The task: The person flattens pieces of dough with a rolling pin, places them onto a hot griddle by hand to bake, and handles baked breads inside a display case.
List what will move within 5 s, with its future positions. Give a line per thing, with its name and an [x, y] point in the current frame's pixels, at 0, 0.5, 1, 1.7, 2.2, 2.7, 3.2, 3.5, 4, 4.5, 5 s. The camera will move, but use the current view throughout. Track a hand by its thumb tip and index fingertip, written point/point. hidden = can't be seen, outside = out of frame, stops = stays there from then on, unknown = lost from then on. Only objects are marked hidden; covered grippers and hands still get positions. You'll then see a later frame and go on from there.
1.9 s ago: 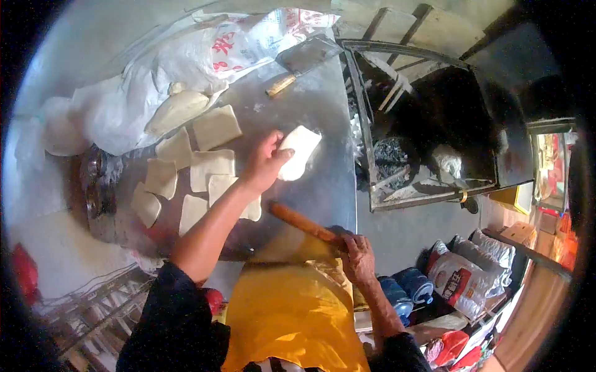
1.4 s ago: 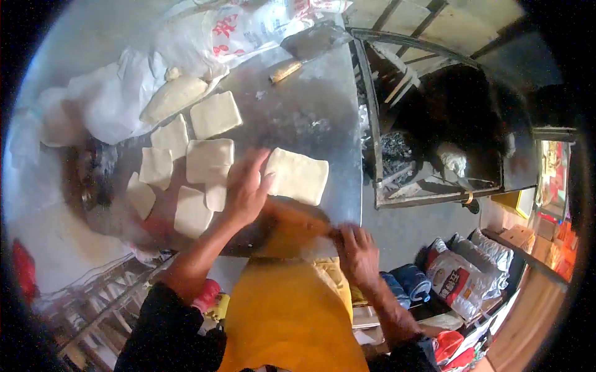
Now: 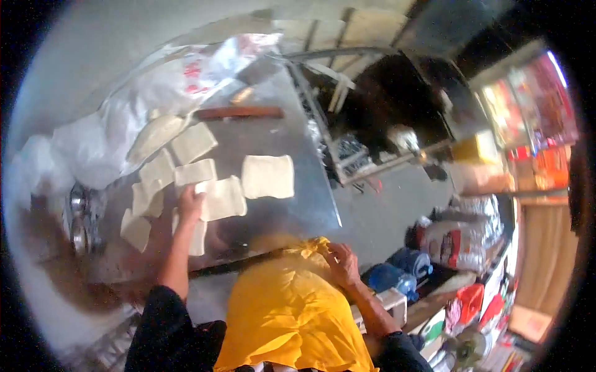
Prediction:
flat square dough piece: [268, 177] [268, 177] [268, 177] [268, 177] [268, 177] [268, 177] [268, 177] [258, 181] [355, 134] [446, 117] [443, 87]
flat square dough piece: [223, 198] [334, 228] [406, 234] [466, 139] [445, 86] [433, 70] stops
left hand: [203, 194]/[199, 188] [326, 217]/[327, 207] [409, 220]/[407, 213] [479, 127]/[474, 120] [451, 70]/[445, 66] [400, 117]/[395, 116] [250, 192]/[241, 191] [234, 184]/[225, 186] [352, 131]/[344, 124] [442, 98]/[438, 100] [430, 102]/[424, 97]
right hand: [325, 255]/[329, 244] [391, 255]/[390, 246] [423, 227]/[418, 225] [486, 139]/[483, 135] [469, 79]/[465, 77] [450, 105]/[445, 104] [430, 153]/[423, 151] [429, 155]/[423, 150] [414, 150]/[406, 138] [463, 110]/[461, 111] [463, 90]/[458, 92]

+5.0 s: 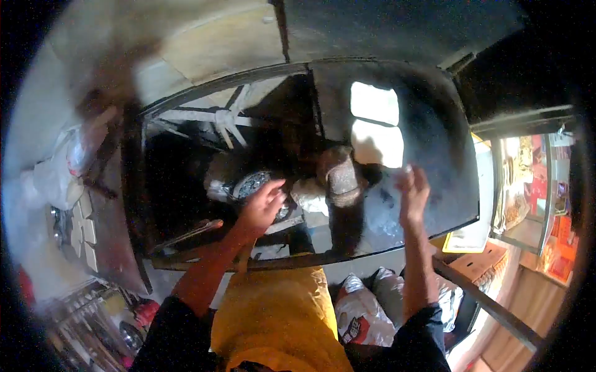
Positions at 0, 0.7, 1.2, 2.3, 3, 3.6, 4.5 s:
flat square dough piece: [89, 259] [89, 259] [97, 254] [364, 233] [391, 184] [382, 188] [389, 182]
left hand: [281, 197]/[281, 182] [95, 251]/[98, 249] [98, 262]/[96, 263] [310, 245]/[315, 213] [277, 252]/[281, 240] [269, 257]/[273, 244] [205, 265]/[206, 253]
right hand: [407, 168]/[407, 162] [185, 290]/[188, 282] [190, 293]/[195, 286] [384, 239]/[384, 227] [382, 198]/[386, 174] [371, 168]/[388, 148] [377, 193]/[383, 182]

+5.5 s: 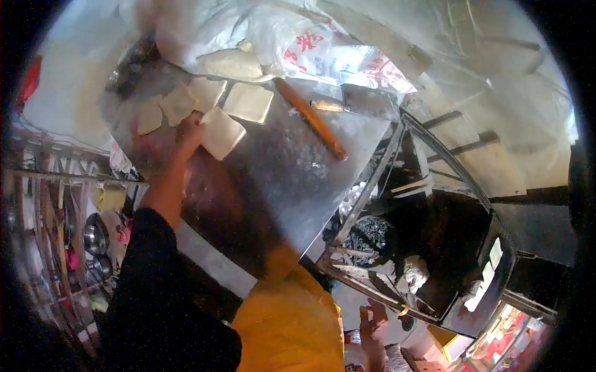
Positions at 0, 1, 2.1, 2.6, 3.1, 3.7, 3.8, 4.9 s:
flat square dough piece: [221, 133] [427, 327] [501, 272] stops
flat square dough piece: [249, 102] [249, 102] [249, 102] [249, 102] [258, 102] [443, 313] [456, 314] [490, 292]
left hand: [204, 124]/[199, 123] [441, 330]/[441, 320] [315, 206]/[314, 197] [233, 114]/[231, 106] [248, 93]/[244, 92] [458, 312]/[458, 306] [472, 313]/[471, 304] [256, 181]/[256, 174]
right hand: [363, 310]/[370, 302] [450, 337]/[448, 333] [411, 301]/[399, 301] [368, 288]/[367, 286] [355, 284]/[358, 276] [454, 322]/[453, 316] [466, 322]/[466, 319] [378, 303]/[365, 299]

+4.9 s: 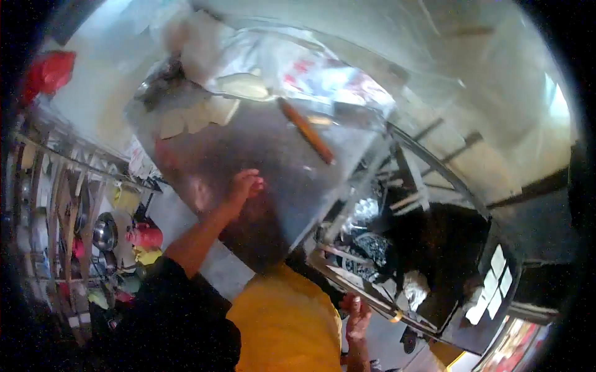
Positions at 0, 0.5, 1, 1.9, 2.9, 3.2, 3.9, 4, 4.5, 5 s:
flat square dough piece: [172, 124] [172, 124] [174, 123] [409, 304] [483, 323] stops
flat square dough piece: [197, 116] [197, 116] [197, 116] [197, 116] [197, 116] [197, 116] [197, 116] [197, 116] [207, 112] [303, 198]
left hand: [256, 178]/[258, 174] [177, 150]/[179, 153] [164, 127]/[167, 129] [406, 281]/[409, 281] [414, 323]/[408, 315] [394, 302]/[392, 293] [195, 148]/[197, 147] [190, 142]/[191, 141] [195, 113]/[199, 115] [269, 155]/[283, 150]
right hand: [366, 301]/[353, 298] [320, 282]/[326, 277] [314, 258]/[319, 254] [419, 323]/[421, 314] [478, 324]/[482, 322] [478, 322]/[487, 320] [336, 315]/[341, 312] [338, 311]/[342, 309] [320, 285]/[332, 280] [335, 273]/[322, 261]

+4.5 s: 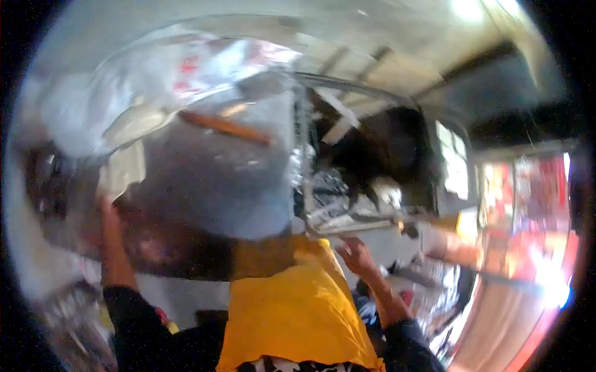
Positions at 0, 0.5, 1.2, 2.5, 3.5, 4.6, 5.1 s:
flat square dough piece: [462, 166] [462, 166] [462, 166] [462, 166] [462, 166] [489, 174] [456, 162]
flat square dough piece: [115, 177] [285, 198] [442, 268] [462, 161] stops
left hand: [105, 187]/[109, 185] [236, 187]/[243, 171] [451, 257]/[451, 255] [458, 160]/[459, 144] [457, 156]/[457, 153] [456, 167]/[456, 157] [460, 164]/[463, 153]
right hand: [338, 249]/[342, 238] [351, 235]/[329, 232] [463, 274]/[461, 268] [469, 199]/[467, 197] [472, 193]/[471, 191] [495, 179]/[495, 172] [467, 167]/[470, 162]

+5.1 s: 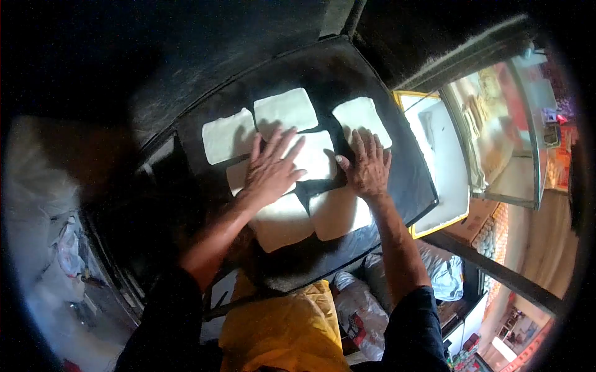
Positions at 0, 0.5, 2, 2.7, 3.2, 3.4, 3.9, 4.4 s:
flat square dough piece: [309, 156] [306, 142] [309, 147] stops
flat square dough piece: hidden hidden hidden [90, 305] [90, 305] [90, 305] [93, 297] [123, 351]
left hand: [302, 172]/[301, 137] [269, 174]/[243, 132] [271, 358]/[270, 349] [159, 347]/[156, 339] [105, 324]/[105, 321] [103, 314]/[102, 312] [91, 297]/[89, 295] [119, 340]/[117, 334]
right hand: [339, 157]/[356, 131] [300, 182]/[309, 144] [316, 338]/[322, 329] [272, 334]/[272, 330] [220, 343]/[222, 339] [221, 348]/[222, 344] [198, 358]/[204, 353] [151, 358]/[154, 348]

